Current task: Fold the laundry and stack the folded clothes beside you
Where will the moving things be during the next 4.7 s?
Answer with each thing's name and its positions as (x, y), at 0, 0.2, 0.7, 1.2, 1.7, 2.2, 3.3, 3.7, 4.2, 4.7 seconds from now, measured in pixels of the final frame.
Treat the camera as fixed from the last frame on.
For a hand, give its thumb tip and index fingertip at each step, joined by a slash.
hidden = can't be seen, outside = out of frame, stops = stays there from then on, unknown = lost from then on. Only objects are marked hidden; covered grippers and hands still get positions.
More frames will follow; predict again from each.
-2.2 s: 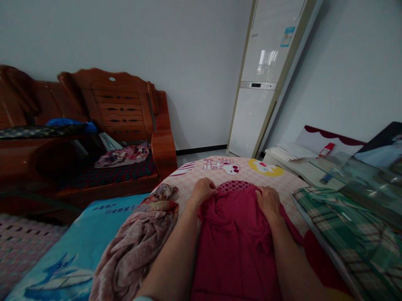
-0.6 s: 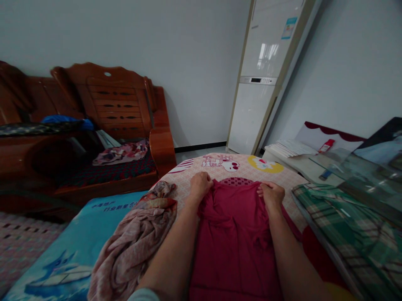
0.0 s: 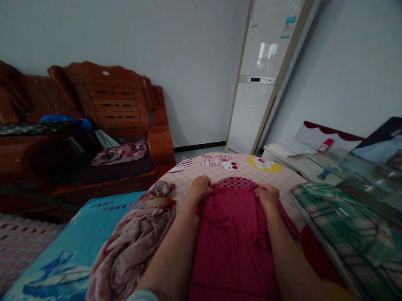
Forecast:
left hand: (211, 190)/(210, 189) (210, 188)/(211, 187) (209, 179)/(209, 179) (207, 179)/(207, 178) (201, 192)/(199, 194) (207, 185)/(206, 184) (222, 181)/(216, 189) (206, 177)/(210, 174) (206, 183)/(212, 182) (207, 185)/(214, 184)
right hand: (257, 188)/(254, 185) (257, 188)/(254, 185) (257, 188)/(254, 184) (249, 192)/(245, 188) (224, 218)/(221, 208) (223, 221)/(222, 219) (225, 219)/(229, 220) (230, 215)/(237, 224) (234, 213)/(239, 224) (232, 191)/(231, 191)

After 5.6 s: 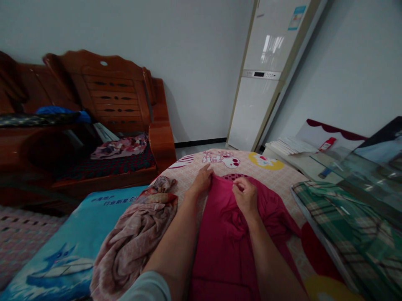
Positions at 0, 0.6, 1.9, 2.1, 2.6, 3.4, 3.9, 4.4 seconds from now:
magenta T-shirt: (229, 240) (231, 239) (234, 239) (233, 240) (238, 254) (241, 255) stops
left hand: (208, 176)/(214, 176) (209, 175)/(212, 176) (219, 181)/(221, 180) (220, 181)/(221, 180) (223, 186)/(226, 186) (237, 199)/(243, 196) (237, 197)/(245, 191) (248, 192)/(249, 190)
right hand: (234, 186)/(232, 185) (237, 193)/(237, 195) (248, 189)/(249, 189) (250, 194)/(251, 194) (252, 188)/(248, 191) (244, 231)/(245, 227) (248, 245)/(244, 243) (249, 245)/(245, 243)

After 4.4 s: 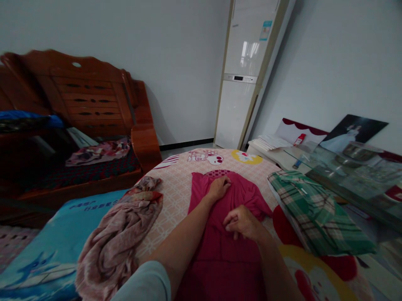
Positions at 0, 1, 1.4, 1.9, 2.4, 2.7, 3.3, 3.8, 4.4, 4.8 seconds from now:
left hand: (229, 185)/(230, 184) (230, 185)/(232, 181) (236, 204)/(239, 194) (237, 203)/(240, 198) (240, 215)/(246, 213) (235, 216)/(239, 209) (223, 192)/(222, 195) (225, 180)/(228, 179) (242, 178)/(241, 178) (244, 179)/(242, 178)
right hand: (228, 229)/(225, 229) (239, 209)/(235, 211) (268, 209)/(270, 210) (270, 199)/(268, 201) (269, 197)/(271, 197) (266, 194)/(265, 191) (262, 194)/(260, 190) (261, 198)/(260, 194) (256, 199)/(252, 197) (255, 199)/(251, 198)

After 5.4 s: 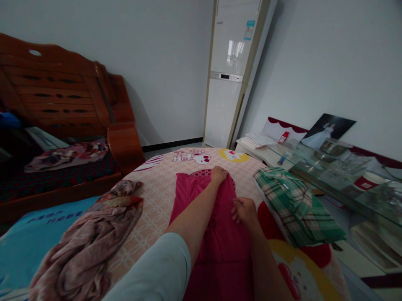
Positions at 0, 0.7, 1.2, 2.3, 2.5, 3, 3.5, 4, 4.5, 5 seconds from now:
magenta T-shirt: (217, 237) (208, 236) (208, 238) (206, 237) (207, 236) (208, 238) (208, 239) (206, 253) (212, 254) (211, 258)
left hand: (226, 172)/(225, 174) (198, 177)/(201, 175) (203, 187)/(204, 185) (199, 183)/(205, 179) (214, 189)/(220, 184) (218, 196)/(221, 186) (217, 196)/(221, 186) (206, 195)/(210, 193) (196, 281)/(199, 261) (194, 299)/(202, 279)
right hand: (233, 201)/(230, 200) (230, 201)/(227, 195) (218, 211)/(215, 207) (204, 221)/(205, 229) (209, 215)/(205, 213) (215, 215)/(212, 217) (215, 217)/(213, 217) (217, 213)/(212, 215) (246, 270)/(235, 251) (249, 279)/(237, 271)

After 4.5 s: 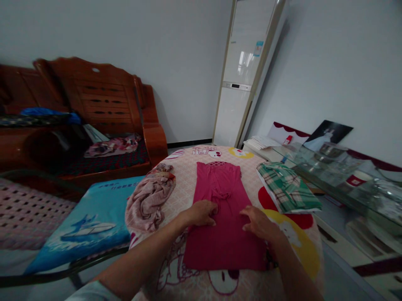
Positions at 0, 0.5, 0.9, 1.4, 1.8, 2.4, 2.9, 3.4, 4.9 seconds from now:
magenta T-shirt: (224, 213) (223, 214) (223, 214) (223, 202) (222, 198) (219, 194) (220, 192) stops
left hand: (214, 225)/(215, 216) (213, 232)/(218, 223) (215, 221)/(217, 222) (210, 180)/(212, 181) (209, 169)/(211, 170) (210, 168)/(212, 166) (208, 180)/(209, 170) (194, 194)/(194, 190) (192, 205)/(198, 199)
right hand: (247, 226)/(240, 214) (249, 230)/(241, 225) (247, 222)/(242, 219) (237, 182)/(233, 180) (234, 171)/(231, 170) (229, 168)/(226, 169) (234, 180)/(232, 175) (251, 200)/(251, 205) (251, 204)/(252, 210)

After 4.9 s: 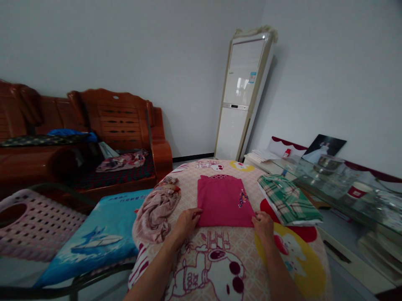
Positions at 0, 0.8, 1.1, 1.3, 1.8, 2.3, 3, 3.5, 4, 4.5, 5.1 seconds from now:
magenta T-shirt: (224, 202) (221, 203) (222, 204) (222, 206) (222, 207) (224, 201) (228, 210) (222, 210) stops
left hand: (197, 217)/(202, 211) (202, 197)/(203, 190) (202, 186)/(200, 181) (204, 183)/(198, 177) (205, 181)/(205, 179) (206, 176)/(208, 174) (209, 196)/(215, 189) (196, 192)/(198, 191) (199, 197)/(199, 202) (203, 197)/(202, 202) (200, 196)/(200, 199)
right hand: (254, 216)/(255, 222) (248, 211)/(244, 209) (244, 193)/(243, 190) (241, 187)/(244, 184) (238, 180)/(242, 179) (246, 177)/(248, 176) (248, 194)/(246, 191) (241, 206)/(238, 202) (239, 207)/(235, 202) stops

